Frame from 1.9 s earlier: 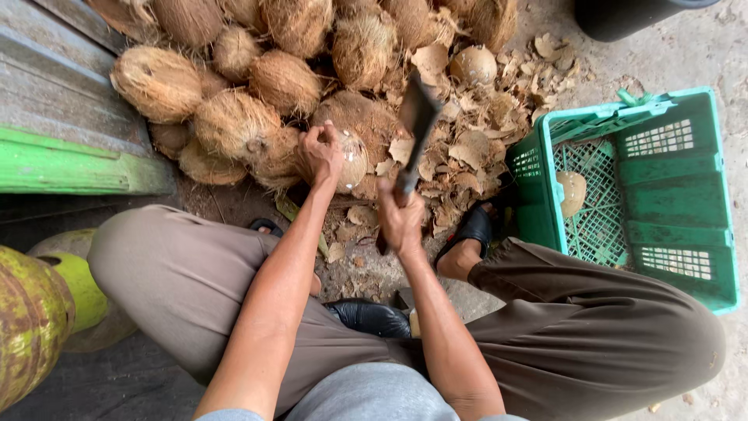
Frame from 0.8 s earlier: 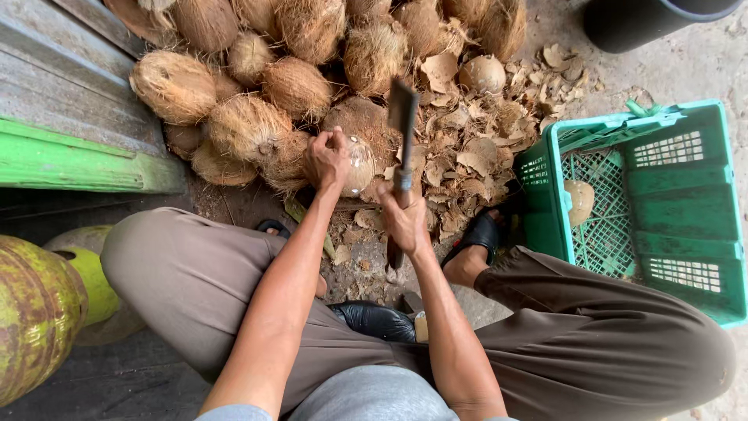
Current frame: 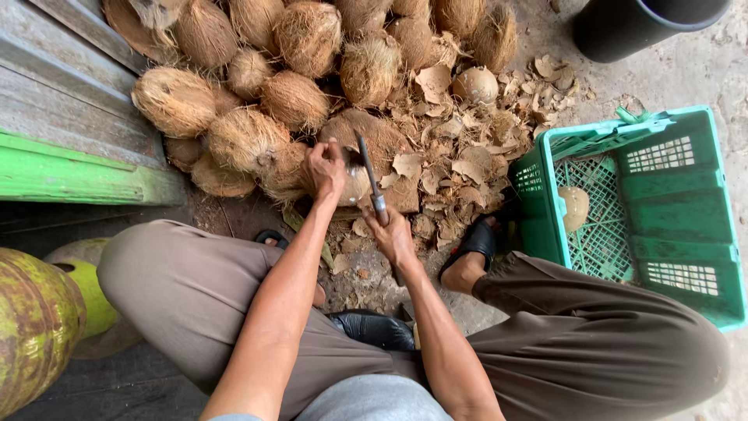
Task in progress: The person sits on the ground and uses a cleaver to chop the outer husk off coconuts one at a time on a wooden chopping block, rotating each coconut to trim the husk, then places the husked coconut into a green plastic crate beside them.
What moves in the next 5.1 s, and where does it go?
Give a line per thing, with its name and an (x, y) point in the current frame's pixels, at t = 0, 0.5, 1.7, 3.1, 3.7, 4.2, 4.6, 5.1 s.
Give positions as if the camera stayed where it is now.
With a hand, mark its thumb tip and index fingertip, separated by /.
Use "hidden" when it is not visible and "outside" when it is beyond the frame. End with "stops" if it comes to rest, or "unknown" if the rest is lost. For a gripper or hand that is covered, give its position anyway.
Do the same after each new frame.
cleaver with wooden handle: (376, 196) (384, 193) (393, 181) (382, 197) (397, 180) (398, 182) (385, 200) (379, 203)
right hand: (367, 212)/(374, 224) (375, 204)/(380, 219) (377, 208)/(388, 225) (371, 218)/(376, 234) (377, 205)/(383, 223) (382, 208)/(384, 220) (371, 220)/(377, 234) (366, 218)/(371, 231)

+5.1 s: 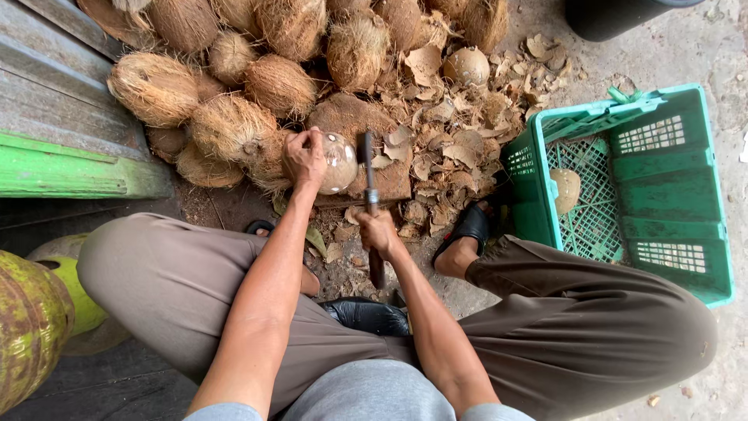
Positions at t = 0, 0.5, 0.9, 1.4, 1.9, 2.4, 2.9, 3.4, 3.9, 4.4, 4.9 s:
cleaver with wooden handle: (370, 189) (388, 171) (394, 165) (391, 175) (372, 170) (393, 154) (399, 161) (363, 174) (360, 172) (365, 183) (386, 168)
left hand: (316, 121)/(314, 135) (314, 128)/(305, 135) (345, 156)/(296, 126) (343, 158)/(301, 129) (315, 119)/(297, 123) (316, 120)/(301, 129) (316, 122)/(304, 130) (314, 122)/(300, 131) (313, 121)/(315, 140) (315, 129)/(304, 134) (333, 132)/(315, 143)
right hand: (358, 205)/(363, 218) (366, 191)/(373, 208) (376, 185)/(384, 192) (380, 193)/(389, 200) (362, 189)/(371, 205) (370, 186)/(374, 198) (368, 182)/(372, 200) (349, 193)/(360, 211) (347, 193)/(355, 210) (356, 207)/(362, 218) (373, 192)/(382, 204)

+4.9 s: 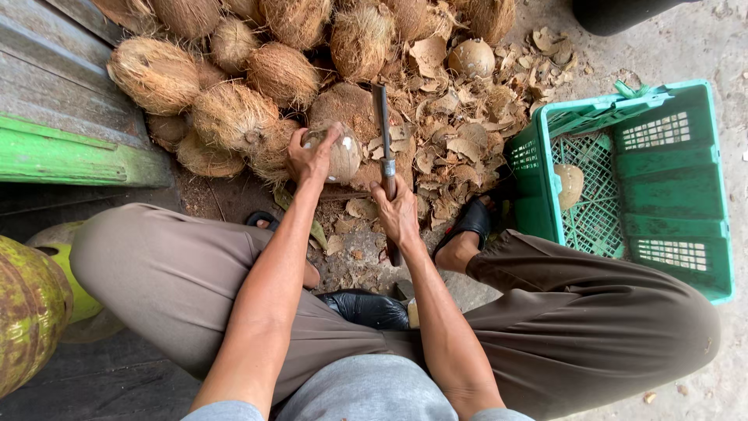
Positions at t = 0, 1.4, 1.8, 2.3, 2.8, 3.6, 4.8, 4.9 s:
cleaver with wooden handle: (388, 160) (385, 162) (375, 175) (405, 153) (379, 173) (366, 169) (383, 157) (393, 150)
left hand: (335, 123)/(317, 134) (327, 118)/(312, 128) (326, 118)/(313, 131) (322, 118)/(312, 125) (323, 116)/(314, 128) (319, 116)/(312, 133) (310, 119)/(309, 130) (315, 121)/(311, 130)
right hand: (375, 185)/(383, 196) (370, 184)/(378, 202) (365, 195)/(370, 203) (376, 176)/(380, 192) (362, 180)/(368, 198) (359, 178)/(367, 198) (366, 178)/(374, 192) (373, 175)/(378, 191)

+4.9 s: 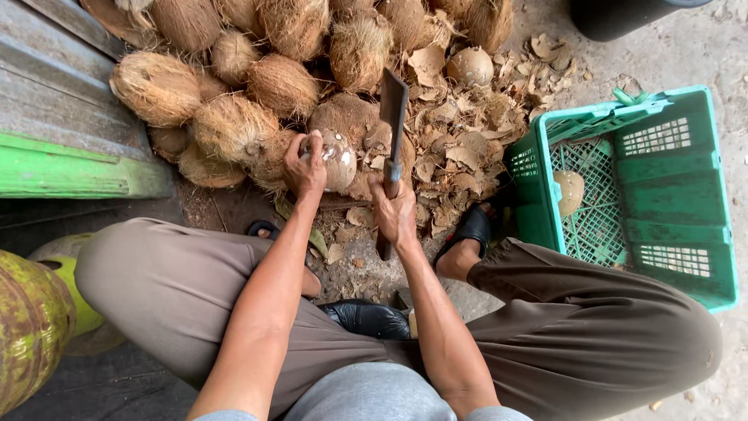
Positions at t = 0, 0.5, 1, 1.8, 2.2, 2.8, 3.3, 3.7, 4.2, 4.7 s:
cleaver with wooden handle: (393, 158) (373, 184) (372, 179) (392, 170) (382, 183) (392, 185) (386, 187) (408, 173) (389, 182) (397, 173)
partly shelled coconut with white patches: (330, 160) (328, 159) (327, 155) (335, 156) (343, 151) (352, 157) (350, 158) (347, 159) (345, 161) (340, 165)
left hand: (315, 130)/(311, 139) (313, 126)/(307, 133) (358, 161)/(300, 122) (326, 122)/(309, 131) (331, 115)/(313, 135) (358, 126)/(330, 131) (356, 127)/(334, 134) (352, 128)/(333, 131) (350, 132)/(329, 123) (355, 154)/(323, 132)
right hand: (373, 183)/(379, 199) (358, 202)/(365, 213) (360, 199)/(366, 208) (381, 190)/(386, 201) (374, 199)/(382, 209) (379, 200)/(385, 215) (376, 204)/(385, 220) (383, 194)/(387, 209) (378, 206)/(382, 217) (382, 193)/(391, 202)

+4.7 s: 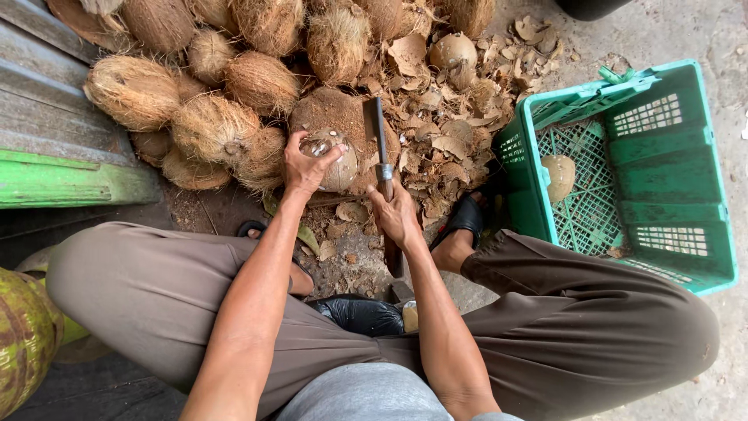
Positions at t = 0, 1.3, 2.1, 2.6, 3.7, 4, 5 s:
cleaver with wooden handle: (385, 166) (391, 166) (380, 165) (382, 169) (405, 147) (379, 168) (380, 164)
left hand: (342, 149)/(309, 129) (315, 125)/(305, 119) (312, 119)/(305, 120) (313, 124)/(302, 124) (313, 111)/(308, 121) (311, 110)/(309, 131) (309, 118)/(310, 131)
right hand: (371, 187)/(381, 196) (368, 184)/(373, 204) (362, 188)/(369, 205) (358, 188)/(364, 209) (374, 176)/(376, 182) (365, 181)/(367, 194) (353, 177)/(359, 193)

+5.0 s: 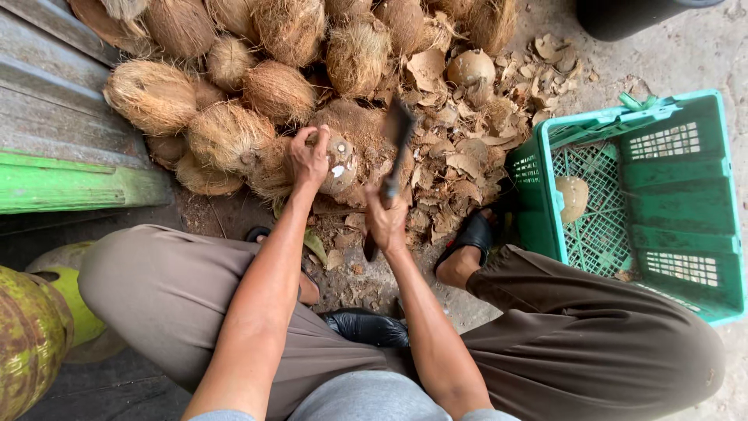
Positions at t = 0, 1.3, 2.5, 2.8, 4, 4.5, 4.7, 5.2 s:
cleaver with wooden handle: (392, 177) (369, 193) (365, 187) (380, 177) (376, 193) (435, 164) (411, 161) (407, 158)
left hand: (323, 126)/(322, 139) (322, 130)/(313, 130) (349, 168)/(310, 122) (335, 144)/(308, 136) (339, 148)/(300, 141) (340, 167)/(309, 126) (323, 133)/(304, 119) (312, 127)/(324, 140)
right hand: (364, 188)/(369, 204) (354, 201)/(360, 219) (349, 202)/(359, 216) (365, 195)/(371, 210) (365, 211)/(377, 223) (411, 178)/(417, 190) (395, 183)/(399, 192) (381, 184)/(385, 198)

